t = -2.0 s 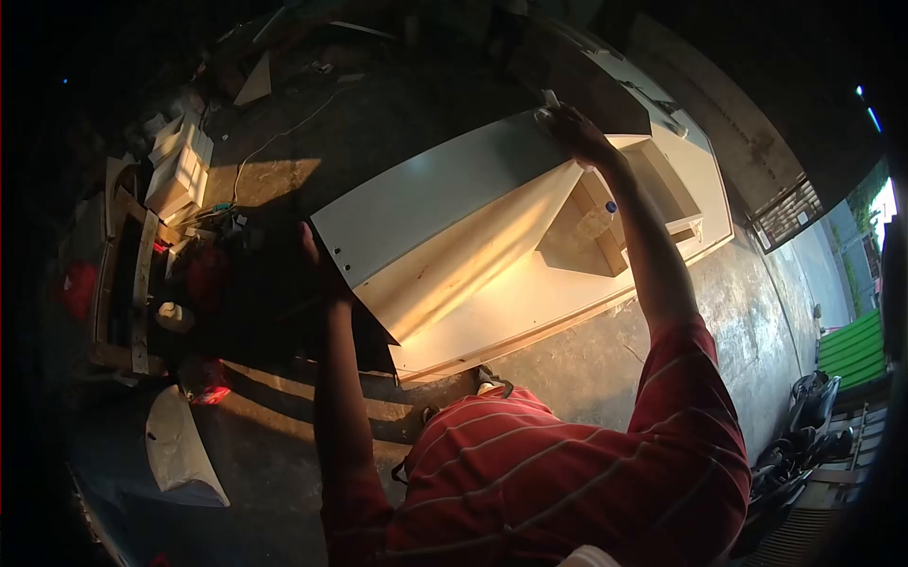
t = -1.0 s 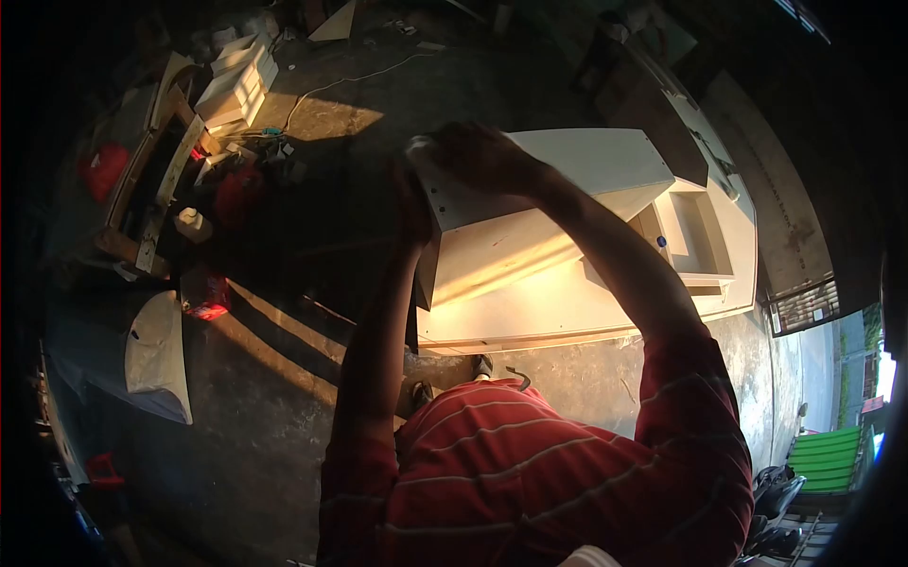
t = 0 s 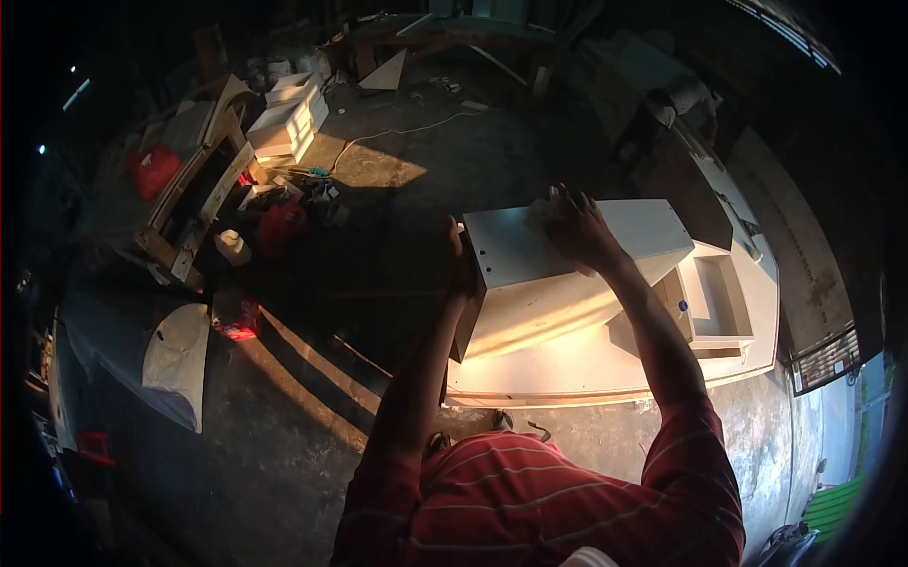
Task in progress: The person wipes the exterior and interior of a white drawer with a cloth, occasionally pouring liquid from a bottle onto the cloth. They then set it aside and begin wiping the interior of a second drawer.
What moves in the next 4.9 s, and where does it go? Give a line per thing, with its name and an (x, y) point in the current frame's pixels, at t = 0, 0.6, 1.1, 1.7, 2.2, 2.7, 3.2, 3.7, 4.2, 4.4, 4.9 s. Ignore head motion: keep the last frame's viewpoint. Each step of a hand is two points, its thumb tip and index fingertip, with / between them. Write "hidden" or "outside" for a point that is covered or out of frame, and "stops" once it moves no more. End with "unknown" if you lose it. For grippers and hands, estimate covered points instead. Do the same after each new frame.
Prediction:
white cloth rag: (541, 214) (640, 200) (647, 202) (629, 198) (632, 199) (600, 202) (519, 207) (498, 222) (551, 194) (456, 217) (674, 213)
left hand: (451, 223)/(475, 215) (438, 217)/(482, 223) (440, 214)/(480, 221) (443, 220)/(473, 222) (455, 226)/(452, 215) (462, 220)/(473, 213) (471, 219)/(456, 205) (465, 213)/(467, 205) (471, 229)/(485, 216) (428, 221)/(453, 212) (420, 218)/(455, 224)
right hand: (553, 225)/(552, 213) (633, 208)/(629, 191) (644, 209)/(644, 191) (623, 208)/(624, 192) (626, 208)/(624, 197) (594, 209)/(587, 197) (522, 220)/(512, 201) (515, 237)/(500, 218) (551, 204)/(558, 201) (486, 222)/(471, 207) (676, 203)/(673, 201)

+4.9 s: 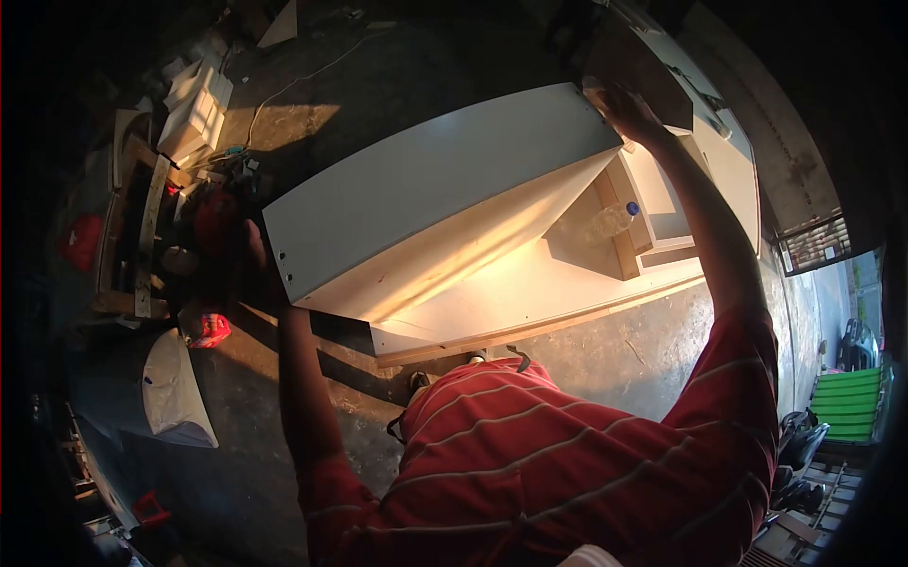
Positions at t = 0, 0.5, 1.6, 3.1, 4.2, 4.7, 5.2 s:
white wooden drawer: (437, 213) (448, 206) (460, 201) (454, 271) (447, 250) (450, 260) (451, 259)
white cloth rag: (594, 96) (487, 91) (527, 125) (532, 327) (409, 280) (399, 337) (401, 345)
left hand: (245, 221)/(288, 206) (252, 240)/(256, 219) (277, 184)/(257, 172) (397, 366)/(385, 360) (419, 362)/(405, 352) stops
right hand: (594, 84)/(593, 81) (506, 105)/(504, 87) (531, 158)/(539, 114) (525, 336)/(536, 315) (413, 287)/(405, 282) (404, 340)/(401, 343) (419, 346)/(416, 346)

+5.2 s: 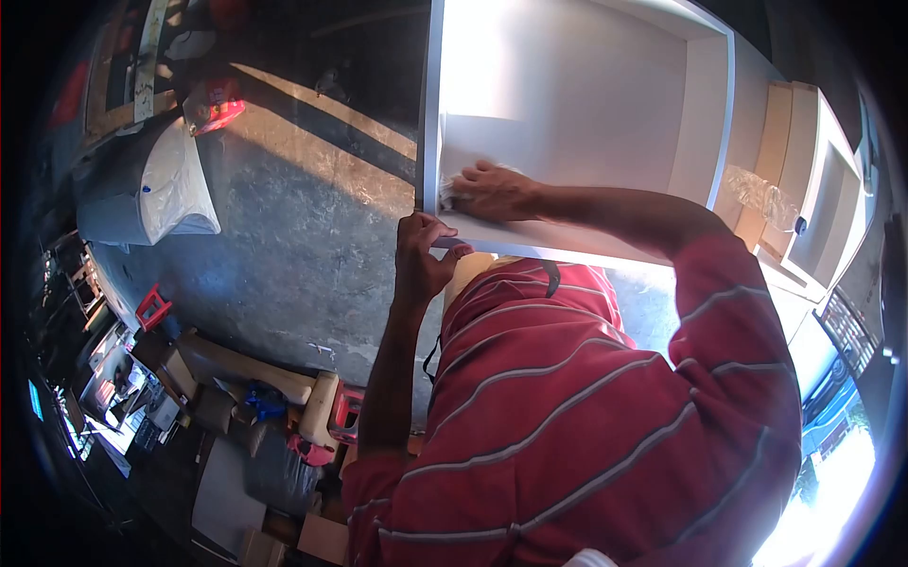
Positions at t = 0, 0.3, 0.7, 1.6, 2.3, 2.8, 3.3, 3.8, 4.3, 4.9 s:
white cloth rag: (453, 194) (510, 71) (518, 67) (597, 155) (593, 123) (619, 93) (610, 113) (608, 111) (605, 104) (589, 118)
clear plastic bottle with blue cap: (760, 198) (760, 198) (760, 198) (760, 198) (775, 201) (684, 219) (671, 240) (662, 241) (768, 238) (766, 200)
left hand: (469, 246)/(450, 230) (468, 245)/(449, 230) (465, 243)/(447, 229) (479, 234)/(464, 213) (592, 92)/(610, 98) (610, 80)/(620, 68) (597, 94)/(615, 90) (594, 102)/(611, 94) (604, 80)/(623, 71) (563, 82)/(606, 79)
right hand: (477, 208)/(472, 204) (501, 109)/(495, 95) (512, 91)/(503, 83) (736, 219)/(760, 229) (761, 188)/(791, 191) (664, 224)/(698, 161) (647, 241)/(668, 180) (636, 245)/(658, 182) (745, 227)/(769, 191) (753, 178)/(777, 196)

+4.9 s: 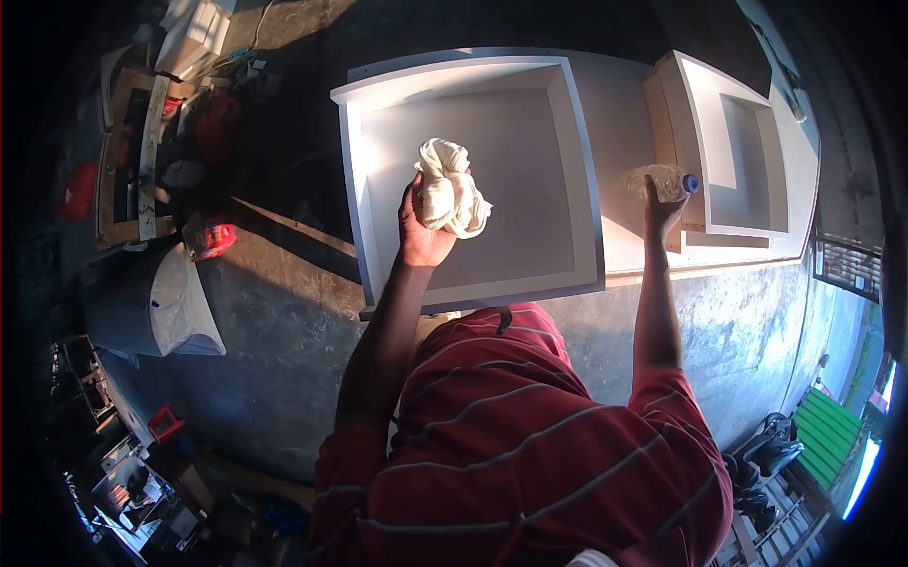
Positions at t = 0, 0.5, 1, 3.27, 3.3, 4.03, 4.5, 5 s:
white wooden drawer: (472, 181) (472, 181) (472, 181) (451, 192) (452, 192) (454, 193) (456, 193) (459, 198)
white cloth rag: (451, 189) (440, 192) (447, 203) (401, 224) (401, 224) (420, 190) (420, 265) (443, 273)
left hand: (412, 171)/(447, 155) (416, 182)/(438, 162) (428, 212)/(441, 192) (379, 291)/(371, 271) (380, 291)/(372, 271) (375, 292)/(365, 269) (365, 282)/(357, 267) (364, 283)/(357, 267)
right hand: (644, 173)/(679, 174) (663, 190)/(699, 196) (442, 224)/(449, 177) (399, 248)/(396, 237) (404, 249)/(399, 238) (409, 194)/(410, 187) (426, 242)/(416, 235) (456, 276)/(443, 279)

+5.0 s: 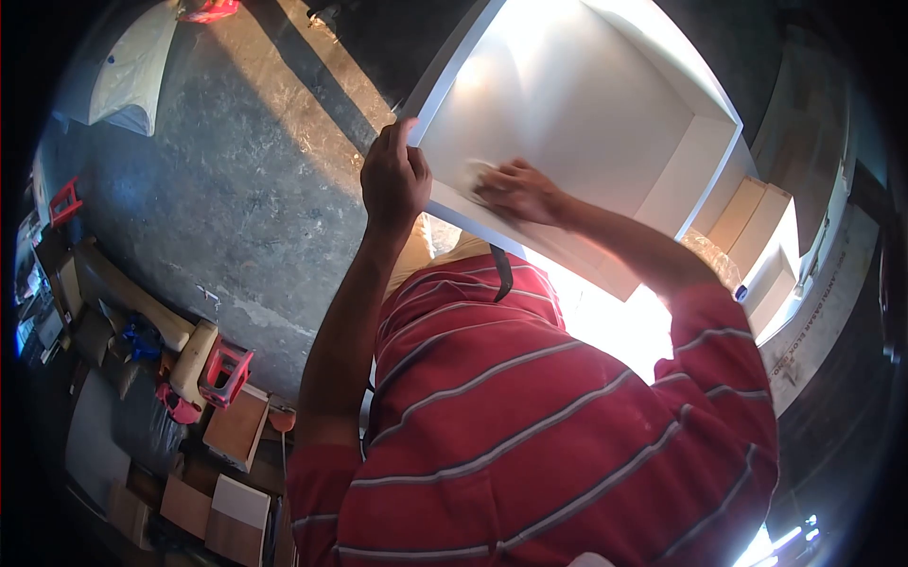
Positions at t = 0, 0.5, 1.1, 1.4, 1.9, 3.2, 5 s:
white cloth rag: (482, 181) (493, 186) (515, 144) (511, 174) (531, 180) (504, 127) (523, 62)
right hand: (498, 196)/(484, 190) (502, 197)/(488, 190) (513, 149)/(521, 155) (499, 169)/(512, 174) (518, 179)/(528, 177) (495, 128)/(495, 116) (518, 54)/(523, 56)

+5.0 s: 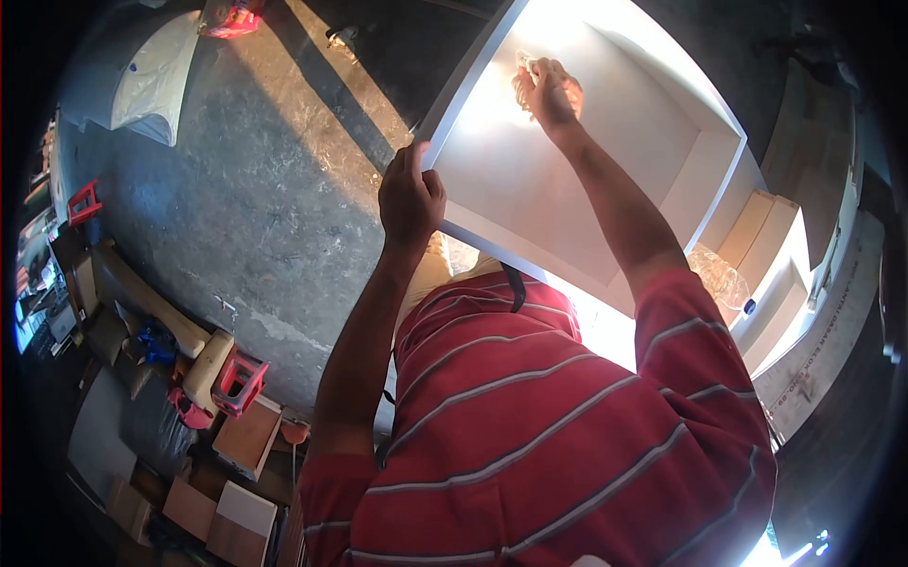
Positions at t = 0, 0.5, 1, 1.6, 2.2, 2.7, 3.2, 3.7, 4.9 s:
white cloth rag: (532, 85) (482, 184) (450, 185) (437, 175) (442, 175) (465, 171) (493, 162) (488, 179) (483, 159)
left hand: (423, 165)/(426, 141) (401, 164)/(408, 148) (405, 165)/(416, 153) stops
right hand: (527, 77)/(532, 79) (470, 181)/(463, 164) (457, 183)/(463, 175) (440, 174)/(451, 163) (446, 187)/(459, 168) (476, 191)/(462, 164) (468, 198)/(448, 192) (474, 202)/(462, 201) (467, 196)/(445, 189)

